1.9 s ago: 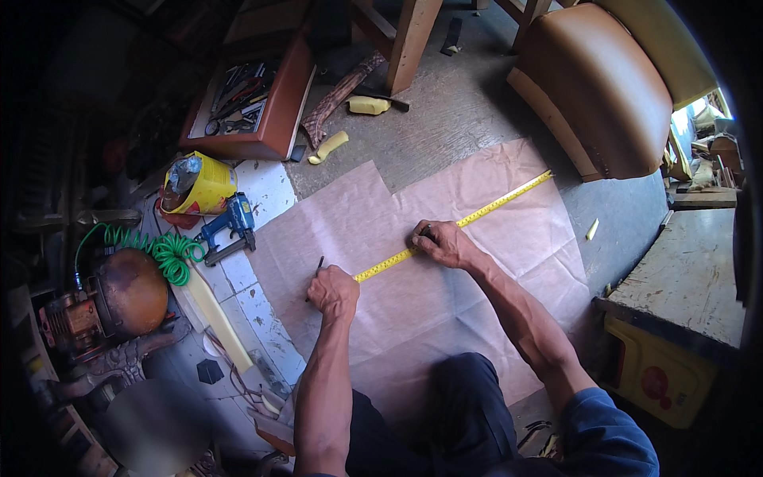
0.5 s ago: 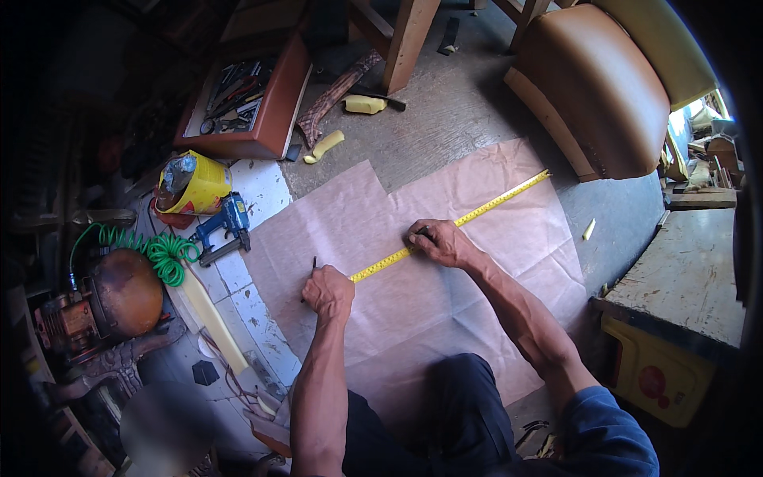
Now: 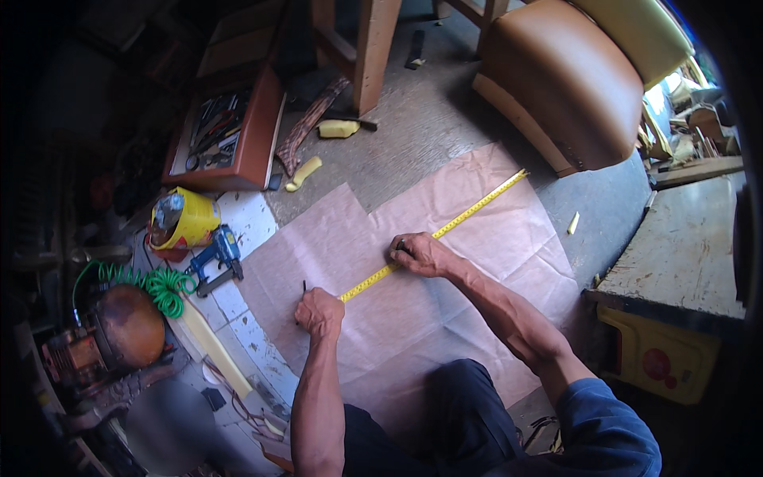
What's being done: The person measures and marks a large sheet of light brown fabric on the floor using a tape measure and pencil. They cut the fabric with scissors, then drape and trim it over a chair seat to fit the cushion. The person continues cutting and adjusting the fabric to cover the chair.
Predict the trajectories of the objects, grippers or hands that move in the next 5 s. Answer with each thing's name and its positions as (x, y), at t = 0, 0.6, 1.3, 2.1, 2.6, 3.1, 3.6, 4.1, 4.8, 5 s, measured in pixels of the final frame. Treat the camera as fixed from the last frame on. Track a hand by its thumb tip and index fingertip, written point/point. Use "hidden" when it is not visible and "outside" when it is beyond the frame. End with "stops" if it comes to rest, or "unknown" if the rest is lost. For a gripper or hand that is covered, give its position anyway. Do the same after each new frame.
yellow tape measure: (384, 272) (450, 305) (536, 170) (549, 170) (541, 177) (334, 410) (496, 376) (503, 363) stops
dark marking pencil: (399, 247) (456, 327) hidden hidden hidden hidden (494, 408) (525, 356) (526, 347) (528, 349)
left hand: (335, 301)/(323, 303) (430, 352)/(429, 363) (388, 401)/(380, 399) (370, 399)/(370, 400) (369, 399)/(368, 400) (402, 456)/(407, 433) (386, 460)/(375, 456) (437, 409)/(425, 408) (442, 404)/(428, 403) (442, 404)/(428, 404)
right hand: (398, 256)/(396, 255) (446, 323)/(444, 325) (549, 186)/(551, 193) (567, 190)/(569, 197) (553, 201)/(552, 209) (411, 468)/(404, 456) (474, 430)/(463, 422) (518, 362)/(515, 360) (518, 355)/(520, 354) (522, 354)/(521, 354)

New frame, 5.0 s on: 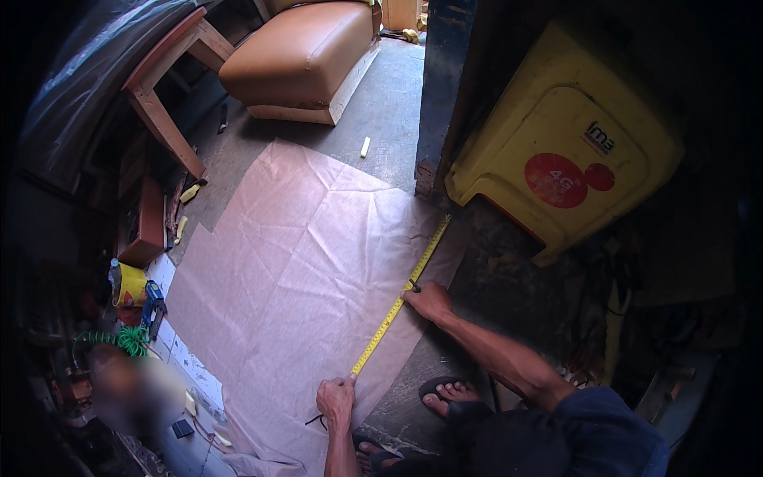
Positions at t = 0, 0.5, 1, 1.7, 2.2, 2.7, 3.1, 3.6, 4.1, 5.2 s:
yellow tape measure: (396, 308) (378, 340) (370, 355) (370, 354) hidden hidden hidden hidden hidden hidden
dark marking pencil: (414, 285) (391, 321) (375, 330) (373, 332) (401, 347) (369, 391) (367, 388) (368, 397) (372, 379) (388, 359)
long metal ruler: hidden hidden hidden hidden outside outside outside outside (270, 330) (283, 308)
left hand: (353, 378)/(343, 383) (359, 373)/(351, 381) (360, 372)/(351, 381) (361, 370)/(354, 378) (343, 446)/(330, 444) outside outside unknown
right hand: (404, 291)/(416, 295) (380, 327)/(382, 324) (371, 341)/(370, 338) (372, 338)/(370, 336) (399, 348)/(396, 347) (369, 397)/(364, 390) (369, 394)/(365, 389) (361, 406)/(353, 403) (372, 410)/(363, 380) (393, 384)/(385, 357)

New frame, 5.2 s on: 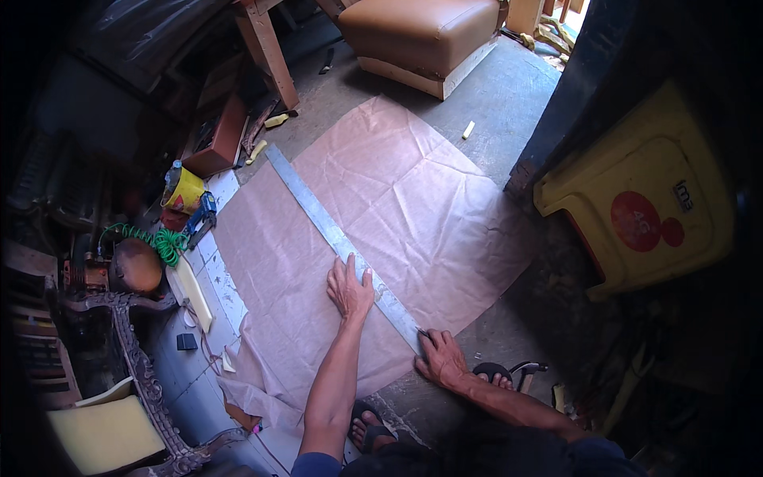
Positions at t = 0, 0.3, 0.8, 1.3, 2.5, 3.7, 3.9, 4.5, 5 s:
dark marking pencil: (424, 335) (426, 331) (424, 332) (426, 331) (435, 320) (304, 172) (331, 206) (469, 361) hidden
long metal ruler: (346, 250) (346, 245) (344, 245) (342, 242) (347, 250) (328, 227) (332, 230) (351, 252) (322, 294)
left hand: (369, 273)/(351, 254) (368, 270)/(350, 252) (368, 270)/(348, 252) (364, 261)/(341, 242) (357, 263)/(342, 245) (373, 269)/(358, 250) (372, 270)/(358, 252) (360, 263)/(339, 246) (313, 287)/(297, 277)
right hand: (419, 360)/(423, 331) (419, 355)/(423, 328) (418, 358)/(422, 330) (419, 358)/(422, 330) (422, 354)/(423, 322) (303, 173)/(304, 170) (335, 211)/(331, 203) (479, 379)/(473, 358) (525, 407)/(537, 389)

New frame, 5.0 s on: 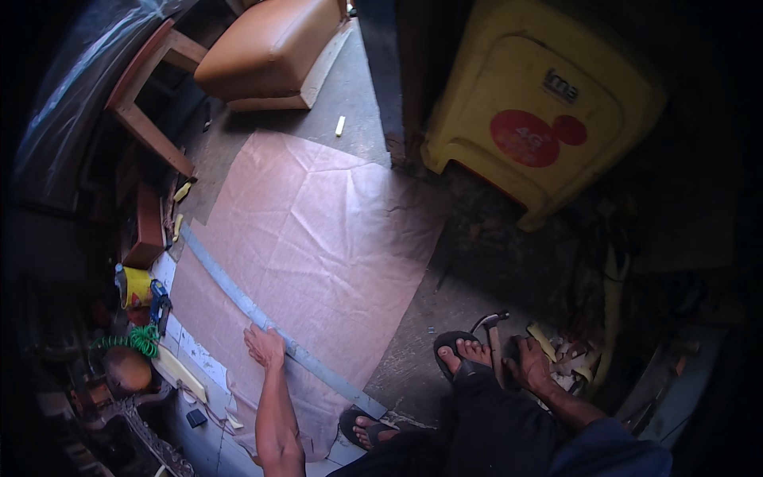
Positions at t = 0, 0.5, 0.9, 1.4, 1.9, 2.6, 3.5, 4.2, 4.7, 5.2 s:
black-handled scissors: hidden hidden hidden hidden (646, 253) (428, 351) (419, 349) (400, 337) (393, 332) (376, 325)
left hand: (270, 329)/(254, 326) (325, 247)/(328, 244) (384, 331)/(391, 331) (413, 305)/(411, 304) (381, 336)/(393, 331) (387, 347)/(396, 343) (392, 338)/(400, 336) (394, 336)/(401, 333) (393, 337)/(403, 337) (397, 337)/(406, 338)
right hand: (511, 359)/(516, 338) (603, 271)/(611, 246) (518, 384)/(527, 370) unknown

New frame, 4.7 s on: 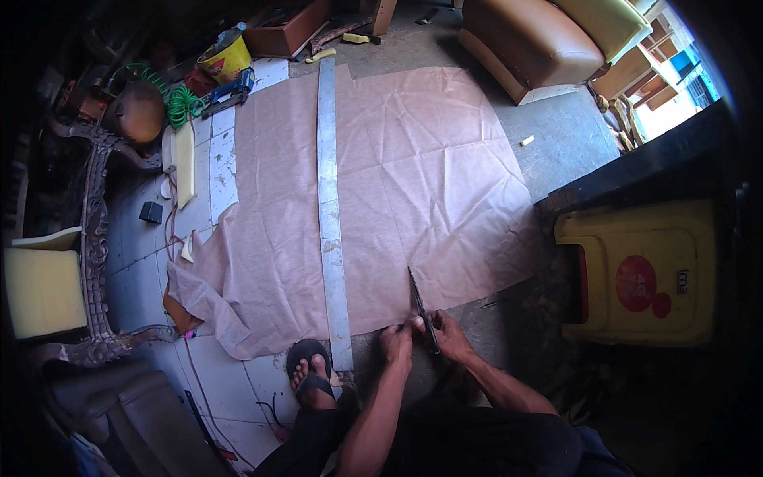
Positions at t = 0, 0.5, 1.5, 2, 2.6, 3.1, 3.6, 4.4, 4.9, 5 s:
black-handled scissors: (423, 312) (418, 296) (418, 271) (405, 249) (392, 207) (385, 182) (376, 149) (364, 99) (359, 81) (359, 79)
left hand: (410, 315)/(413, 322) (411, 318)/(415, 326) (432, 336)/(421, 311) (434, 339)/(425, 316) (435, 342)/(428, 322) (438, 348)/(429, 327) (439, 350)/(431, 329) (443, 352)/(435, 328) (449, 342)/(440, 319) (449, 342)/(440, 319)
right hand: (416, 318)/(427, 323) (412, 300)/(421, 309) (413, 270)/(415, 284) (399, 251)/(406, 265) (384, 205)/(394, 224) (377, 175)/(387, 197) (366, 140)/(379, 164) (352, 93)/(366, 113) (347, 74)/(360, 92) (347, 71)/(359, 88)

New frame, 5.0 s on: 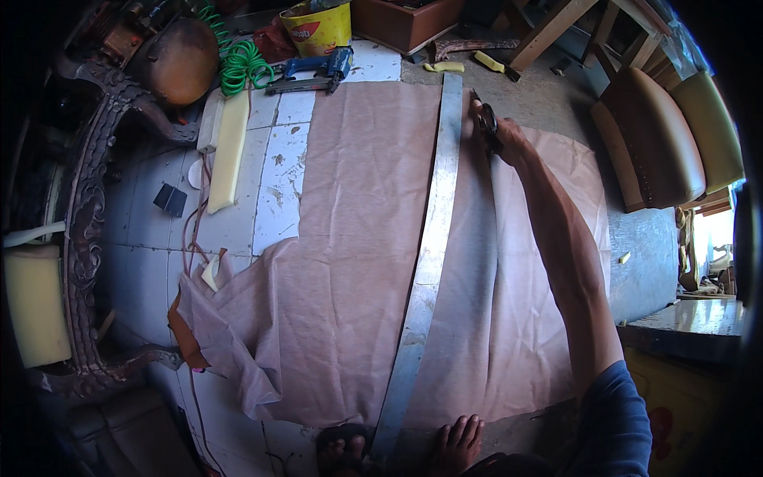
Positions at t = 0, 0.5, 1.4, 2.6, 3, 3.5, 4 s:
long metal ruler: (430, 256) (430, 256) (277, 397) (380, 103) stops
black-handled scissors: (485, 118) (530, 245) hidden hidden hidden hidden hidden
light brown fabric sheet: (459, 256) (459, 256) (459, 256) (506, 330) (522, 357) (481, 304) (480, 292)
crumpled light brown fabric offcut: hidden (363, 259) (313, 239) (333, 205) stops
left hand: (485, 437)/(486, 417) (466, 404)/(472, 378) (267, 291)/(262, 272) (473, 396)/(496, 386) (509, 461)/(537, 435) (450, 272)/(438, 269) (462, 235)/(453, 225)
right hand: (479, 103)/(484, 131) (524, 270)/(541, 258) (530, 458)/(538, 450) (535, 476)/(541, 467) (542, 473)/(552, 459) (602, 322)/(611, 305) (551, 361)/(555, 360)

